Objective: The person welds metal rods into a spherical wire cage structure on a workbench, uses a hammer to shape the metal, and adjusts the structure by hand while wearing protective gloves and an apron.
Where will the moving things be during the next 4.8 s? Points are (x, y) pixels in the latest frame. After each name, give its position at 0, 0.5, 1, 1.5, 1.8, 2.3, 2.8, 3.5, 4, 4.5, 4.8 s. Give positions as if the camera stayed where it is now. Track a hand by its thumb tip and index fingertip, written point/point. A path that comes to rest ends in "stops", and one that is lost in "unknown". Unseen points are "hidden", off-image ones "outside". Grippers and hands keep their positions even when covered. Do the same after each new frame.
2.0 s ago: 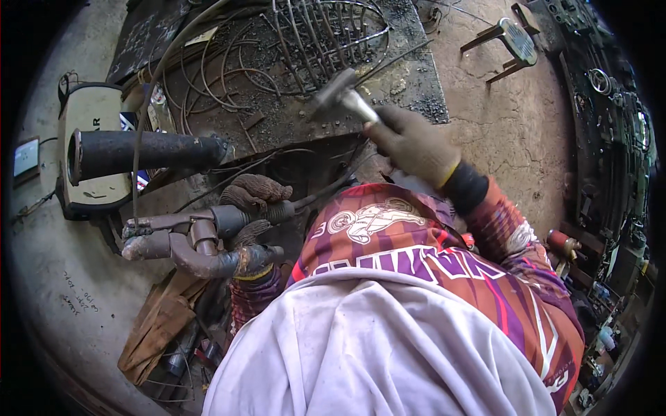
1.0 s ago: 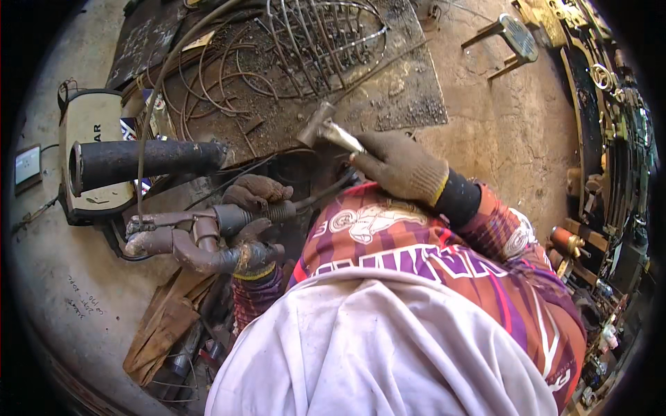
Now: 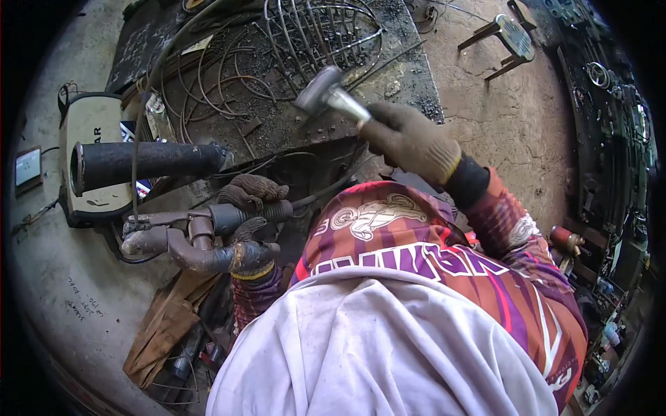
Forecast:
steel hammer: (339, 101) (339, 112) (374, 89) outside outside outside stops
welding electrode holder with electrode: (193, 234) (194, 241) (195, 239) (221, 247) (266, 251) (274, 200) (279, 166) (295, 153) (297, 158) (301, 195) (299, 167)
thin straight metal rod: (377, 69) (377, 69) (377, 69) (377, 69) (377, 69) (372, 77) outside (357, 19) (354, 19) (351, 21) (352, 12)
left hand: (275, 229)/(254, 200) (283, 228)/(256, 202) (250, 220)/(253, 204) (280, 215)/(283, 193) (319, 217)/(315, 192) (341, 188)/(339, 169) (354, 160)/(343, 143) (356, 149)/(335, 136) (363, 148)/(338, 135) (328, 177)/(300, 160) (354, 152)/(328, 144)
right hand: (354, 148)/(355, 141) (358, 132)/(361, 127) (391, 119)/(390, 118) (376, 3)/outside outside (394, 69)/(386, 64) outside outside outside/(387, 1) stops

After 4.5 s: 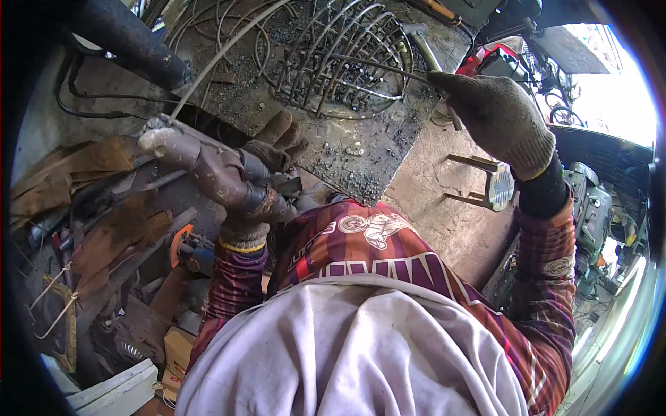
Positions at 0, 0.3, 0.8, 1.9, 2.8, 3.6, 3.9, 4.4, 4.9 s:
welding electrode holder with electrode: (213, 170) (236, 141) (246, 147) (248, 131) (172, 220) (171, 230) stops
left hand: (247, 173)/(239, 139) (289, 166)/(275, 142) (297, 170)/(287, 152) (293, 178)/(290, 151) (217, 225)/(226, 193) (215, 234)/(210, 212) (220, 231)/(217, 213) (220, 230)/(220, 216) (221, 232)/(220, 221)

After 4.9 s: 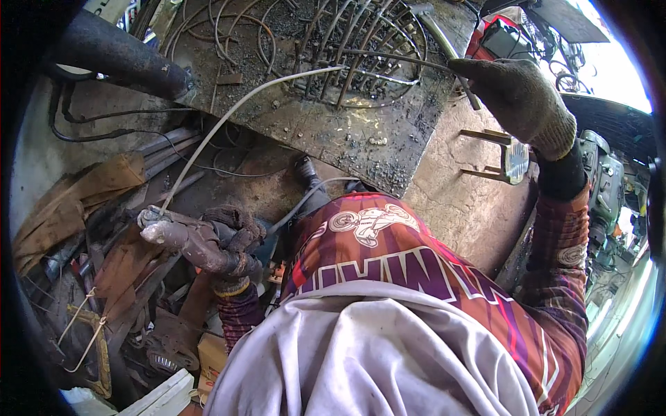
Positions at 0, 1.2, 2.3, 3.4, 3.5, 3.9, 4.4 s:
welding electrode holder with electrode: (194, 239) (194, 230) (181, 239) (193, 230) (193, 229) (193, 229) (173, 254)
thin straight metal rod: (401, 58) (419, 63) (403, 57) hidden hidden (425, 61) (402, 56)
left hand: (246, 236)/(244, 225) (230, 230)/(222, 221) (225, 226)/(217, 219) (228, 226)/(220, 219) (227, 228)/(219, 221) (228, 228)/(219, 221) (221, 226)/(212, 220)
right hand: (475, 86)/(456, 69) (474, 83)/(462, 69) (476, 84)/(455, 65) (494, 91)/(483, 72) (500, 94)/(495, 75) (474, 80)/(452, 57) (474, 74)/(451, 61)

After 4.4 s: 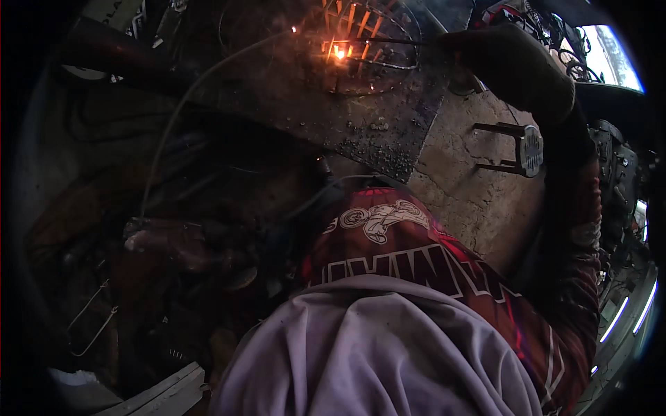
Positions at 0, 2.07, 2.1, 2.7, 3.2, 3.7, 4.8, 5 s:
steel hammer: hidden (444, 25) (445, 24) (392, 125) (369, 144) (361, 94) (352, 131) (347, 115)
welding electrode holder with electrode: (185, 242) (221, 254) (223, 254) (233, 271) (234, 277) (232, 276) (238, 288) (241, 291)
thin straight metal rod: (393, 41) (314, 201) (315, 201) (318, 206) (316, 210) (315, 212) (311, 226) (315, 226)
left hand: (232, 216)/(223, 210) (233, 243)/(233, 215) (233, 245)/(232, 216) (247, 260)/(236, 235) (252, 264)/(241, 240) (258, 259)/(236, 242) (249, 262)/(256, 242) (254, 260)/(262, 245)
right hand: (465, 51)/(441, 40) (449, 43)/(455, 43) (454, 45)/(457, 49) (424, 139)/(425, 118) (396, 134)/(400, 115) (390, 118)/(397, 103) (391, 132)/(403, 116) (385, 129)/(396, 112)

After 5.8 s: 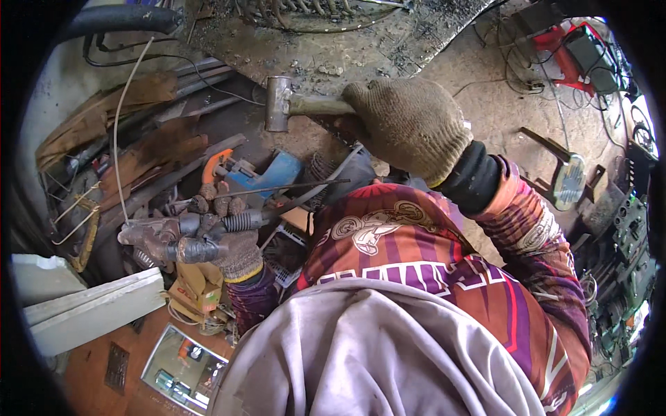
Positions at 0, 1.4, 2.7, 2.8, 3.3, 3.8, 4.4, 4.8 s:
steel hammer: (307, 105) outside stops
welding electrode holder with electrode: (172, 236) (183, 238) (260, 274) (261, 283) (236, 201) outside hidden hidden
left hand: (185, 212)/(204, 199) (206, 225)/(212, 216) (281, 266)/(281, 231) (283, 274)/(283, 240) (355, 132)/(323, 100) (522, 37)/(484, 11) unknown
right hand: (347, 123)/(361, 106) (368, 86)/(365, 46) outside outside outside outside unknown

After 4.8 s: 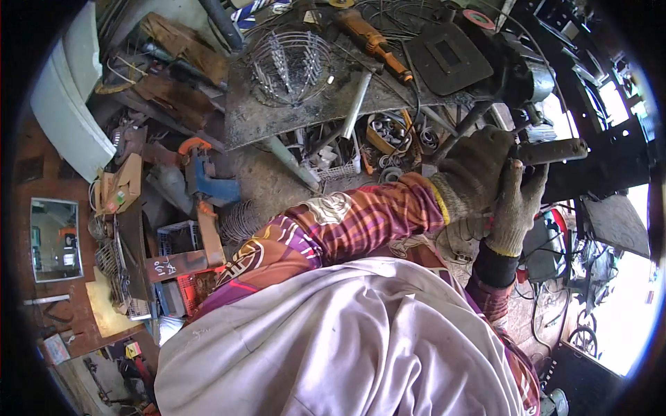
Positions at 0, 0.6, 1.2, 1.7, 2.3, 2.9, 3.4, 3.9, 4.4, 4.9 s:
steel hammer: (358, 98) (358, 98) (358, 98) (358, 98) (358, 98) (358, 98) (387, 103) (378, 84) (372, 82) (372, 82)
welding electrode holder with electrode: (536, 153) (586, 157) (562, 92) (549, 103) stops
left hand: (512, 171)/(504, 146) (473, 185)/(479, 160) (294, 253)/(291, 244) (300, 242)/(295, 232) (328, 186)/(319, 178) (370, 135)/(371, 151) (402, 160)/(396, 166) (409, 141)/(406, 147) (348, 107)/(352, 106) (297, 127)/(297, 116)
right hand: (511, 158)/(539, 152) (598, 150)/(585, 139) (572, 98)/(551, 93) (545, 110)/(549, 107) (456, 173)/(462, 167) (399, 95)/(404, 93) (400, 92)/(403, 88) (381, 79)/(385, 77) (394, 90)/(398, 90) (389, 61)/(395, 59)

